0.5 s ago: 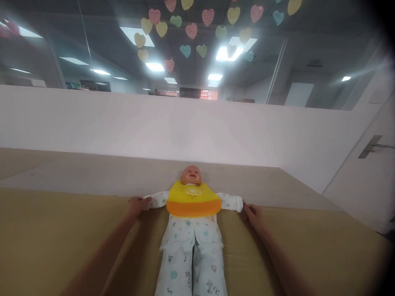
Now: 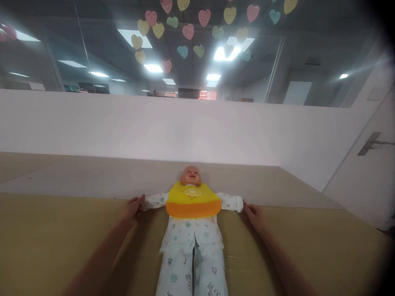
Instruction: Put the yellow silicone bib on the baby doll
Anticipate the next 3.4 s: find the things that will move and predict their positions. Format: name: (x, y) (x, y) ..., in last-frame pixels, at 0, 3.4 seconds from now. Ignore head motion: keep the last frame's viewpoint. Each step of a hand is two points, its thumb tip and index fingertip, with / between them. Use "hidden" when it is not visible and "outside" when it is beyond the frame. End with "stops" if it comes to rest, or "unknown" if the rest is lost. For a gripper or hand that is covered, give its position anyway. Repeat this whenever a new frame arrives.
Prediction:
yellow and orange silicone bib: (193, 201) (194, 255)
baby doll in white pajamas: (193, 227) (194, 214)
right hand: (244, 205)/(243, 211) (213, 195)/(207, 195)

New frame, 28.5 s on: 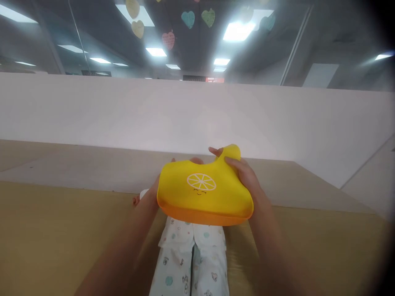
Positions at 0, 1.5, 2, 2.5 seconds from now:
right hand: (227, 158)/(217, 150) (210, 167)/(211, 168) (209, 171)/(209, 171) (211, 170)/(208, 167)

